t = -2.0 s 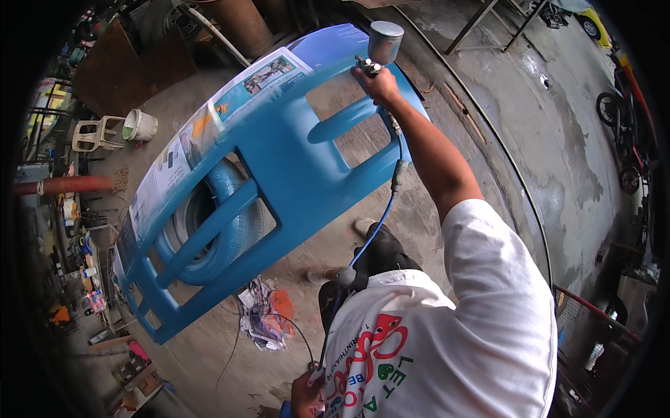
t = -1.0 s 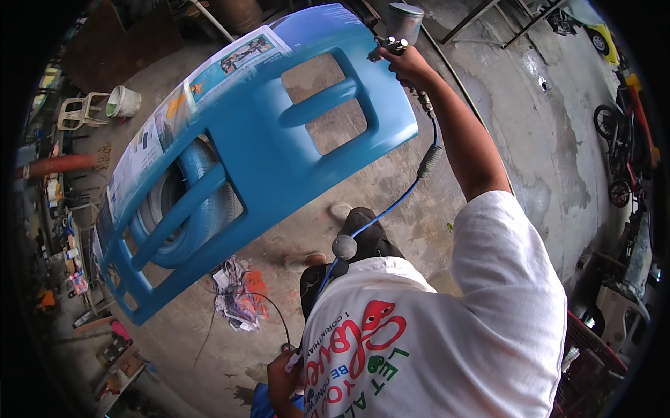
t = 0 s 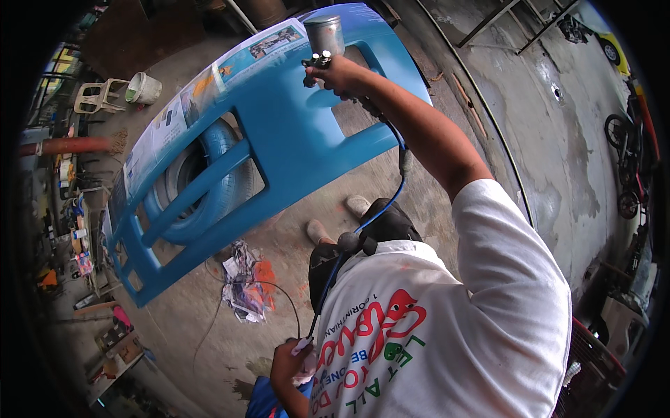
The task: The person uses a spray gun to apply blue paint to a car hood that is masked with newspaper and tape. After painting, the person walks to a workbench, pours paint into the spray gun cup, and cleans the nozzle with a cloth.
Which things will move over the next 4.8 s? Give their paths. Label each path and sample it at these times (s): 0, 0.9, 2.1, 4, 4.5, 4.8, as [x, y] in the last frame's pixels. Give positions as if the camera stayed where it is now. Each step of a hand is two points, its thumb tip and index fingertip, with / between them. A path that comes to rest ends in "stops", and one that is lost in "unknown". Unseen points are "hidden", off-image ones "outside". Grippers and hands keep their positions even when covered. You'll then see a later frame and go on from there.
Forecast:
metal spray gun with cup: [322, 50] [279, 105] [390, 102] [475, 98] [465, 173] [453, 210]
crumpled white-pink cloth: [304, 361] hidden [265, 329] [493, 254] [457, 259] [500, 262]
blue air hose: [377, 214] [331, 242] [350, 239] [482, 193] [441, 229] [501, 217]
left hand: [310, 347]/[309, 344] [278, 338]/[277, 333] [271, 331]/[269, 329] [487, 232]/[481, 237] [449, 266]/[427, 276] [484, 256]/[473, 253]
right hand: [305, 71]/[318, 81] [264, 130]/[275, 134] [362, 120]/[372, 113] [489, 114]/[474, 109] [485, 201]/[467, 194] [485, 218]/[462, 213]

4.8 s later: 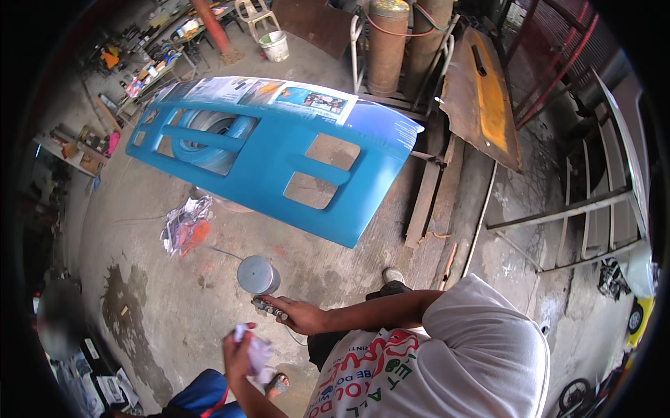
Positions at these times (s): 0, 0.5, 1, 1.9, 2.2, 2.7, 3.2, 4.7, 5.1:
metal spray gun with cup: [262, 288] [305, 338] [319, 359] [371, 367] [369, 363] [367, 357] [382, 356] [367, 352] [374, 354]
blue car hood masked with newspaper: [277, 144] [277, 144] [277, 144] [276, 153] [278, 149] [277, 147] [276, 150] [260, 143] [239, 120]
crumpled white-pink cloth: [254, 352] [356, 347] [363, 339] [404, 332] [405, 327] [406, 324] [417, 324] [405, 326] [411, 324]
blue air hose: [293, 336] [309, 287] [322, 262] [322, 269] [323, 267] [327, 266] [334, 271] [400, 254] [411, 290]
left hand: [244, 331]/[246, 325] [322, 339]/[326, 332] [337, 345]/[340, 337] [380, 352]/[378, 341] [380, 347]/[378, 337] [379, 344]/[379, 333] [392, 342]/[393, 332] [380, 340]/[379, 331] [385, 338]/[385, 328]
right hand: [282, 322]/[265, 296] [350, 328]/[330, 324] [427, 152]/[423, 165] [423, 144]/[405, 154] [422, 141]/[406, 154] [422, 141]/[405, 153] [423, 139]/[404, 151] [414, 149]/[405, 153] [410, 114]/[404, 117]

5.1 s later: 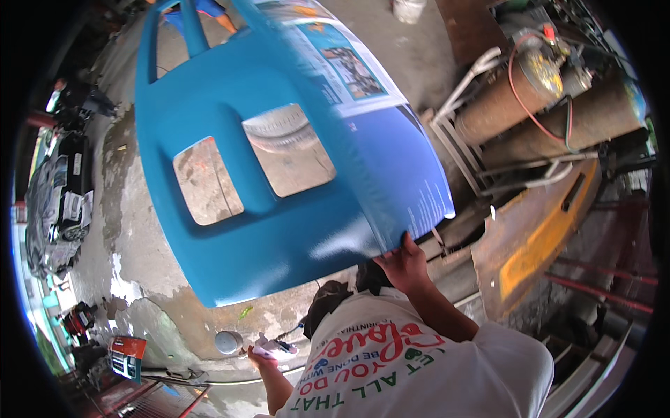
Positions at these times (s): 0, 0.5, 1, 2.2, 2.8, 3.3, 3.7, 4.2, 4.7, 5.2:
metal spray gun with cup: [232, 345] [233, 299] [212, 249] [160, 178] [154, 145] [126, 205] [86, 125] [108, 86] [121, 121] [133, 146]
blue car hood masked with newspaper: [256, 84] [217, 23] [191, 5] outside outside outside outside outside outside [187, 7]
crumpled white-pink cloth: [273, 349] [276, 303] [249, 246] [188, 168] [179, 139] [146, 205] [98, 133] [120, 92] [136, 127] [152, 149]
blue air hose: [296, 328] [263, 258] [212, 214] [167, 145] [203, 143] [160, 165] [129, 155] [135, 104] [150, 102] [161, 119]
left hand: [248, 343]/[255, 335] [248, 297]/[254, 290] [224, 244]/[231, 240] [168, 174]/[172, 170] [161, 143]/[164, 145] [131, 205]/[134, 206] [87, 129]/[89, 128] [109, 90]/[113, 88] [124, 122]/[128, 122] [137, 145]/[142, 147]
right hand: [407, 232]/[394, 233] [412, 124]/[398, 125] [332, 40]/[321, 38] outside outside outside outside outside outside outside

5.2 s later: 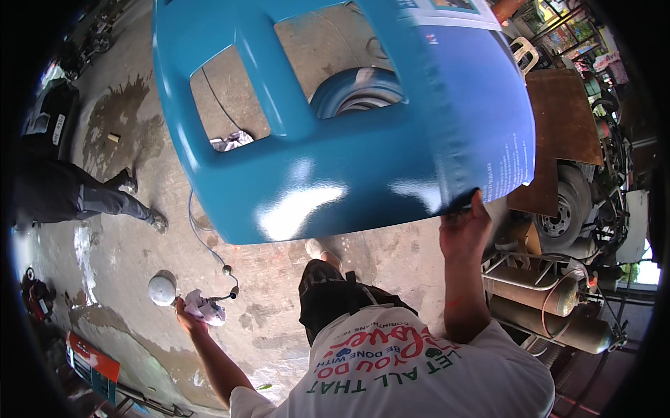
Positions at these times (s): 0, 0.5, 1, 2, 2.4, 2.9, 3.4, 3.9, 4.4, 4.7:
metal spray gun with cup: [165, 293] [171, 301] [106, 230] outside hidden hidden hidden hidden hidden hidden
blue car hood masked with newspaper: [325, 84] [299, 23] outside outside hidden hidden hidden hidden hidden hidden
crumpled white-pink cloth: [205, 309] [208, 322] [151, 261] outside outside hidden hidden hidden hidden hidden
blue air hose: [204, 246] [205, 263] [221, 281] [116, 340] [120, 409] hidden outside outside outside outside
left hand: [176, 298]/[180, 293] [183, 315]/[186, 309] [121, 238]/[128, 235] outside outside unknown
right hand: [479, 190]/[466, 182] [511, 180]/[497, 165] [509, 186]/[498, 175] [541, 309]/[525, 303] [566, 366]/[553, 361] [576, 399]/[567, 399] [569, 416]/outside outside [581, 410]/outside [581, 406]/outside

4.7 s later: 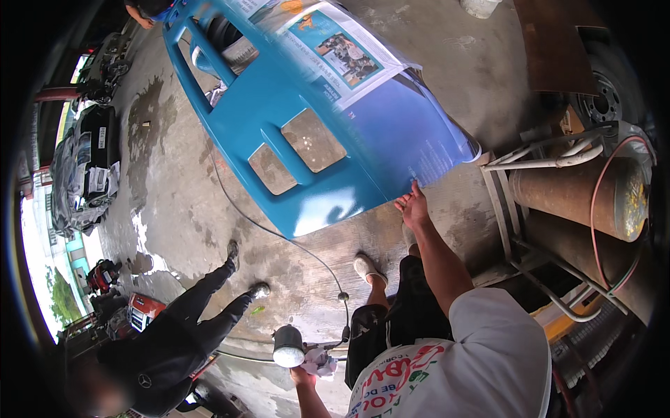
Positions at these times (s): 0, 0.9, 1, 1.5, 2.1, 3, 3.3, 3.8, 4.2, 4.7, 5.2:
metal spray gun with cup: [290, 350] [304, 323] [305, 318] [312, 335] [299, 306] [311, 320] [308, 308] [327, 304] [327, 296] [347, 273] [344, 266]
blue car hood masked with newspaper: [288, 89] [267, 81] [269, 79] [267, 74] [256, 69] [268, 76] [268, 76] [268, 76] [275, 80] [270, 67] [265, 59]
crumpled white-pink cloth: [319, 363] hidden hidden hidden [329, 325] [326, 347] [320, 339] [337, 336] [338, 329] [365, 304] [361, 295]
blue air hose: [311, 254] [265, 249] [270, 252] [269, 250] [272, 242] [288, 259] [273, 269] [254, 289] [266, 249] [275, 238] [274, 240]
left hand: [289, 354]/[296, 345] [299, 313]/[302, 305] [296, 307]/[300, 299] [302, 305]/[304, 297] [305, 312]/[304, 308] [307, 334]/[306, 321] [306, 323]/[305, 310] [325, 318]/[328, 309] [324, 309]/[326, 300] [342, 290]/[342, 280] [343, 287]/[342, 274]
right hand: [414, 179]/[404, 186] [417, 177]/[411, 184] [419, 178]/[411, 184] [415, 168]/[402, 173] [412, 159]/[396, 163] [416, 187]/[409, 187] [396, 236]/[398, 235] [382, 253]/[379, 246] [422, 156]/[415, 156] [422, 164]/[412, 163] [427, 158]/[416, 151]

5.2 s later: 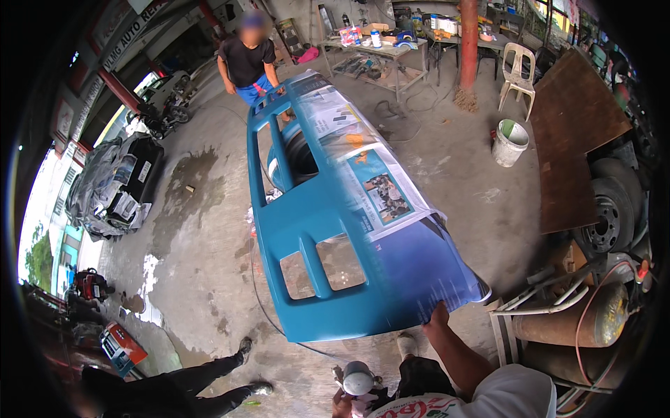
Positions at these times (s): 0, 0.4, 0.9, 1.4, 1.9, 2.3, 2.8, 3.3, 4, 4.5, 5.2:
metal spray gun with cup: [354, 379] [344, 382] [326, 391] [320, 391] [314, 401] [303, 410] [311, 406] [328, 398] [369, 393] [406, 371] [445, 357]
blue car hood masked with newspaper: [330, 201] [330, 203] [329, 210] [335, 211] [335, 212] [331, 214] [335, 210] [334, 220] stops
crumpled white-pink cloth: [363, 404] [353, 408] [341, 411] [331, 413] outside outside outside outside outside outside outside
blue air hose: [298, 345] [279, 330] [271, 328] [275, 327] [278, 344] [276, 350] [279, 349] [280, 354] [293, 382] [300, 357] [307, 362]
left hand: [349, 395]/[351, 386] [339, 386]/[340, 381] [323, 388]/[325, 383] [316, 396]/[318, 391] [307, 411]/[311, 404] outside/[306, 414] [305, 414]/[312, 408] [321, 408]/[327, 402] [342, 412]/[341, 407] outside outside
right hand: [442, 299]/[433, 293] [453, 305]/[444, 303] [453, 298]/[446, 297] [455, 298]/[445, 297] [450, 300]/[440, 298] [446, 301]/[438, 301] [445, 304]/[435, 305] [353, 403]/[350, 384] [349, 404]/[357, 393] [387, 380]/[390, 377] [423, 360]/[425, 358]

